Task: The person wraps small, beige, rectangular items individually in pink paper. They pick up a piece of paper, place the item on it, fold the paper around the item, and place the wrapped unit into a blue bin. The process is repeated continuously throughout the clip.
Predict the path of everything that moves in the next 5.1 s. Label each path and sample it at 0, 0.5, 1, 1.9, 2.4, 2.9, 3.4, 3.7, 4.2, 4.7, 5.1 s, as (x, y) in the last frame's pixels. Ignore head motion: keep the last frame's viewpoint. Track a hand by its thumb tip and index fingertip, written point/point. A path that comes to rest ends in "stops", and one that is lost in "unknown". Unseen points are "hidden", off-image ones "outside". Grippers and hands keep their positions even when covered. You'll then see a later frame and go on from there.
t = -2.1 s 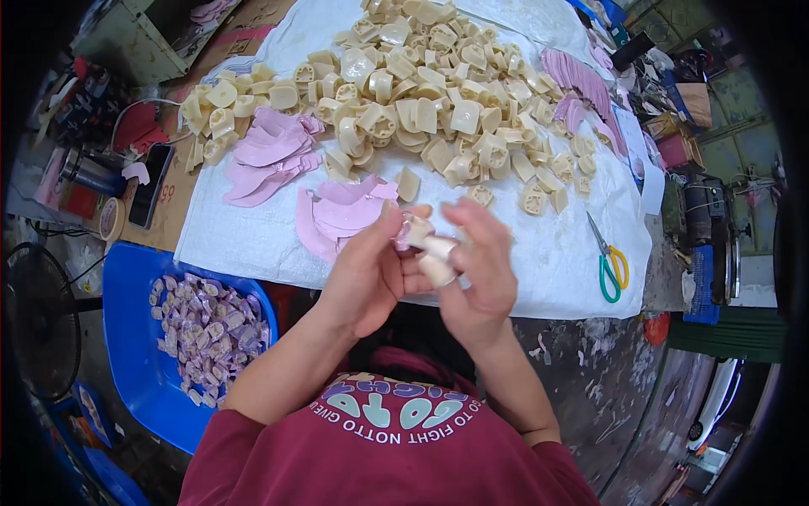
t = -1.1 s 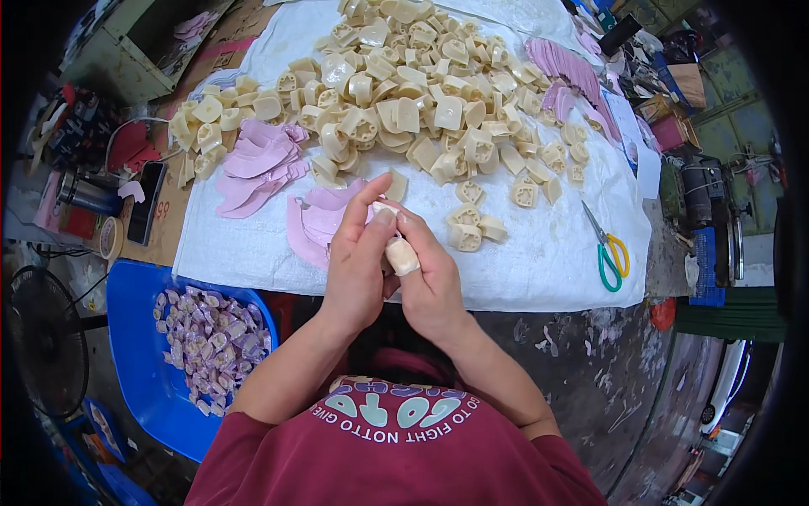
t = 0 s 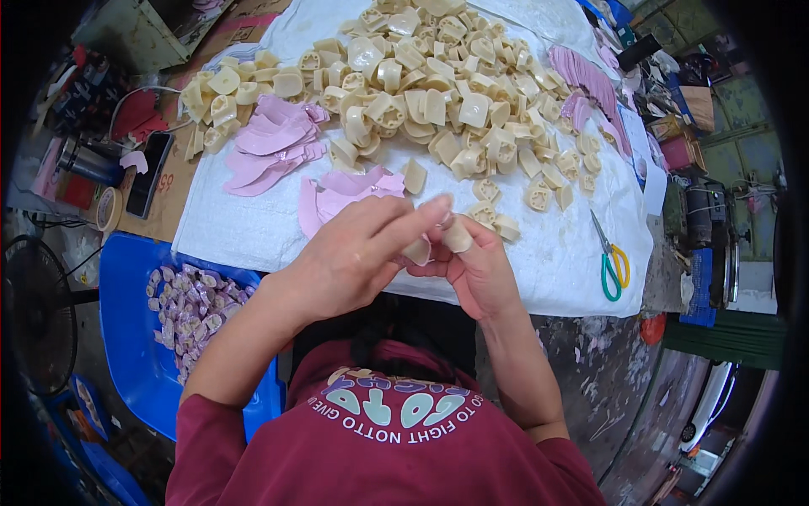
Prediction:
beige block with glittery pink wrap: (418, 248) (406, 250) (418, 240) (411, 209) (436, 209) (392, 269) hidden hidden hidden hidden hidden
left hand: (397, 260)/(443, 197) (387, 269)/(407, 220) (414, 255)/(409, 218) (433, 225)/(404, 202) (423, 221)/(425, 176) (390, 204)/(420, 205) (213, 389)/(225, 415) (309, 476)/(324, 489) (305, 445)/(319, 451) (296, 451)/(306, 457) (330, 260)/(331, 245)
right hand: (443, 228)/(422, 219) (421, 235)/(414, 223) (441, 222)/(428, 209) (438, 205)/(428, 186) (449, 214)/(423, 230) (402, 242)/(380, 252) (441, 240)/(433, 223) (451, 244)/(440, 233) (450, 246)/(440, 233) (369, 213)/(359, 197) (371, 204)/(366, 193)

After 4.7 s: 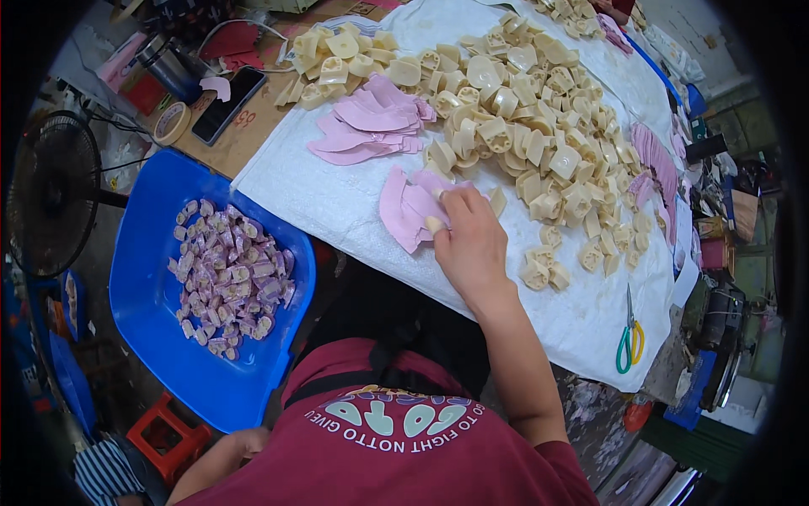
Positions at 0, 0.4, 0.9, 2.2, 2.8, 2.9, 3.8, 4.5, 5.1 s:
beige plastic block: (559, 277) (559, 277) (559, 277) (559, 260) (519, 254) (494, 254) (517, 271) (521, 271) (512, 270)
curved pink paper strip: hidden (426, 201) (466, 211) (546, 208) (522, 190) (509, 191) (481, 218) (496, 236) (488, 263)
left hand: (276, 422)/(283, 431) (406, 251)/(413, 238) (464, 232)/(454, 207) (538, 196)/(542, 195) (514, 185)/(520, 203) (508, 180)/(515, 200) (472, 199)/(487, 191) (505, 234)/(525, 231) (486, 251)/(497, 253)
right hand: (448, 220)/(445, 202) (449, 213)/(449, 201) (493, 228)/(495, 219) (546, 276)/(567, 255) (531, 262)/(550, 244) (555, 257)/(578, 244) (505, 288)/(531, 263) (524, 290)/(546, 278) (521, 291)/(530, 284)

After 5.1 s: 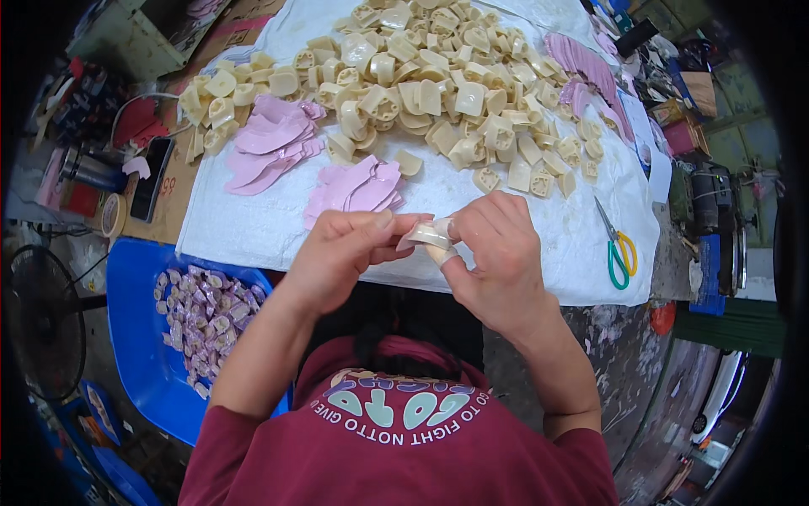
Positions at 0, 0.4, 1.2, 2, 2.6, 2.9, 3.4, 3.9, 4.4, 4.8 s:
beige plastic block: (431, 234) (428, 234) (417, 236) (427, 232) (432, 231) (429, 241) (414, 224) (404, 246) (399, 236) (418, 220)
curved pink paper strip: (408, 235) (408, 239) (405, 244) hidden hidden (430, 255) (399, 233) (408, 233) (408, 223) (407, 215)
left hand: (399, 224)/(417, 221) (414, 217)/(421, 218) (405, 254)/(403, 235) (410, 252)/(427, 241) (430, 239)/(424, 230) (429, 240)/(424, 230) (392, 204)/(416, 195) (380, 198)/(397, 166) (392, 195)/(385, 164) (412, 228)/(400, 159)
right hand: (457, 250)/(459, 241) (433, 248)/(449, 241) (425, 261)/(443, 219) (449, 246)/(439, 222) (444, 247)/(438, 224) (446, 233)/(446, 219) (435, 243)/(446, 231) (404, 250)/(397, 206) (405, 226)/(391, 201) (425, 237)/(413, 193)

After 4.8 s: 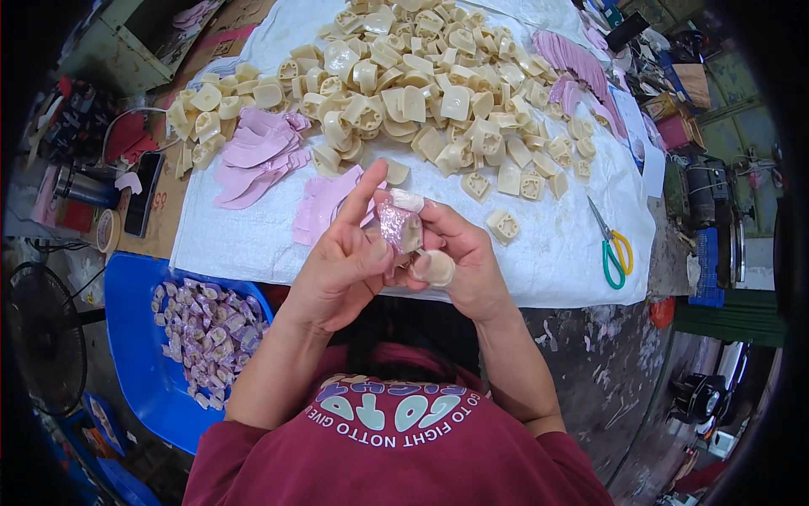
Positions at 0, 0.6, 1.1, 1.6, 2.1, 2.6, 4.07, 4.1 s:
beige plastic block: (403, 231) (415, 253) (415, 251) (407, 225) (396, 228) (402, 242) hidden hidden
curved pink paper strip: (392, 226) (415, 258) (416, 237) (404, 209) (405, 211) (400, 242) hidden hidden
left hand: (395, 241)/(385, 169) (398, 268)/(436, 196) (411, 268)/(402, 233) (421, 239)/(391, 214) (408, 237)/(388, 200) (394, 261)/(414, 224) (231, 330)/(203, 288) (237, 320)/(209, 278)
right hand: (410, 249)/(398, 204) (436, 236)/(421, 222) (446, 227)/(424, 220) (432, 204)/(413, 194) (408, 226)/(401, 202) (417, 252)/(408, 206) (340, 243)/(328, 222) (339, 240)/(327, 221)

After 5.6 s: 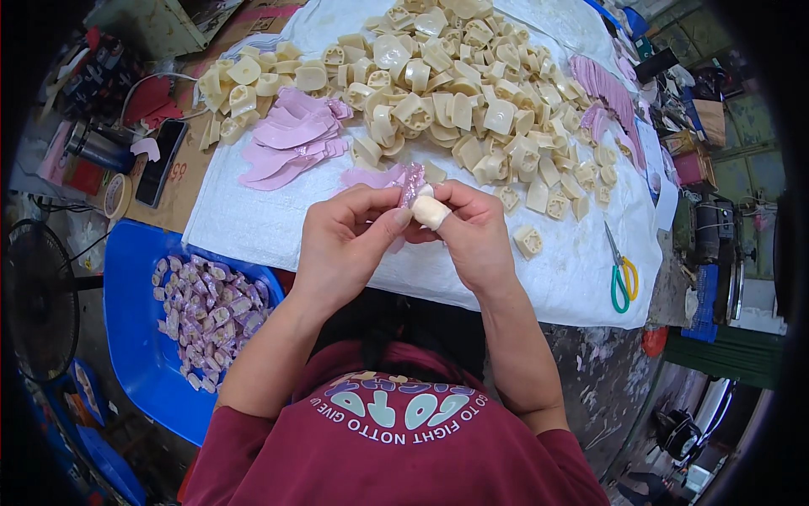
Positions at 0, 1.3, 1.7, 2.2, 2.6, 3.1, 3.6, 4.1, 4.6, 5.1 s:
beige plastic block: (528, 242) (528, 242) (528, 242) (528, 242) (494, 224) (443, 200) (453, 219) (414, 268) (457, 252) (463, 238)
curved pink paper strip: (410, 192) (301, 198) (305, 188) (343, 173) (504, 169) (460, 145) (455, 152) (417, 181) (425, 214) (435, 217)
curved pink paper strip: hidden (507, 177) (399, 189) (473, 197) stops
curved pink paper strip: (399, 234) (462, 225) stops
left hand: (403, 215)/(413, 195) (272, 203)/(281, 188) (285, 192)/(298, 171) (302, 174)/(331, 164) (484, 170)/(491, 165) (433, 139)/(461, 179) (429, 152)/(470, 175) (406, 169)/(423, 150) (424, 204)/(449, 183) (437, 223)/(458, 208)
right hand: (422, 200)/(413, 200) (510, 187)/(525, 170) (390, 237)/(383, 204) (529, 251)/(539, 227) (492, 246)/(506, 217) (532, 247)/(551, 231) (472, 247)/(474, 221) (423, 277)/(431, 251) (470, 267)/(492, 252) (479, 263)/(493, 249)

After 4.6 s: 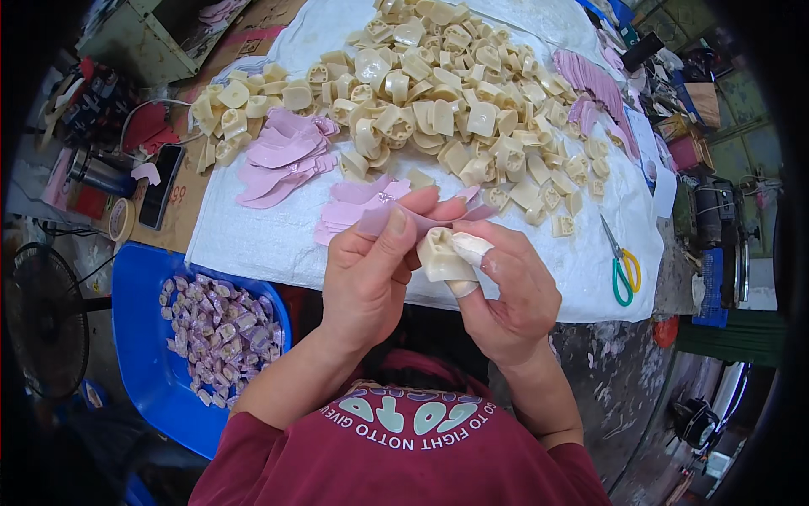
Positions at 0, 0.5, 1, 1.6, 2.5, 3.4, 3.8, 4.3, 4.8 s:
beige plastic block: (442, 257) (448, 242) (440, 239) (458, 259) (421, 247) (446, 217) (446, 222) (442, 239) (437, 254)
curved pink paper strip: (407, 221) (418, 224) (430, 230) (437, 260) (397, 267) (438, 232) (439, 227) (454, 242) (442, 240)
left hand: (403, 212)/(430, 190) (419, 229)/(441, 213) (413, 236)/(428, 229) (441, 254)/(456, 246) (411, 264)/(410, 247) (434, 233)/(439, 224) (436, 231)/(432, 218) (444, 231)/(437, 218) (435, 254)/(432, 246)
right hand: (456, 270)/(474, 254) (466, 266)/(477, 251) (454, 255)/(458, 239) (450, 269)/(465, 266) (478, 248)/(512, 185) (459, 237)/(457, 210) (459, 239)/(467, 211) (480, 235)/(468, 208) (471, 251)/(467, 239)

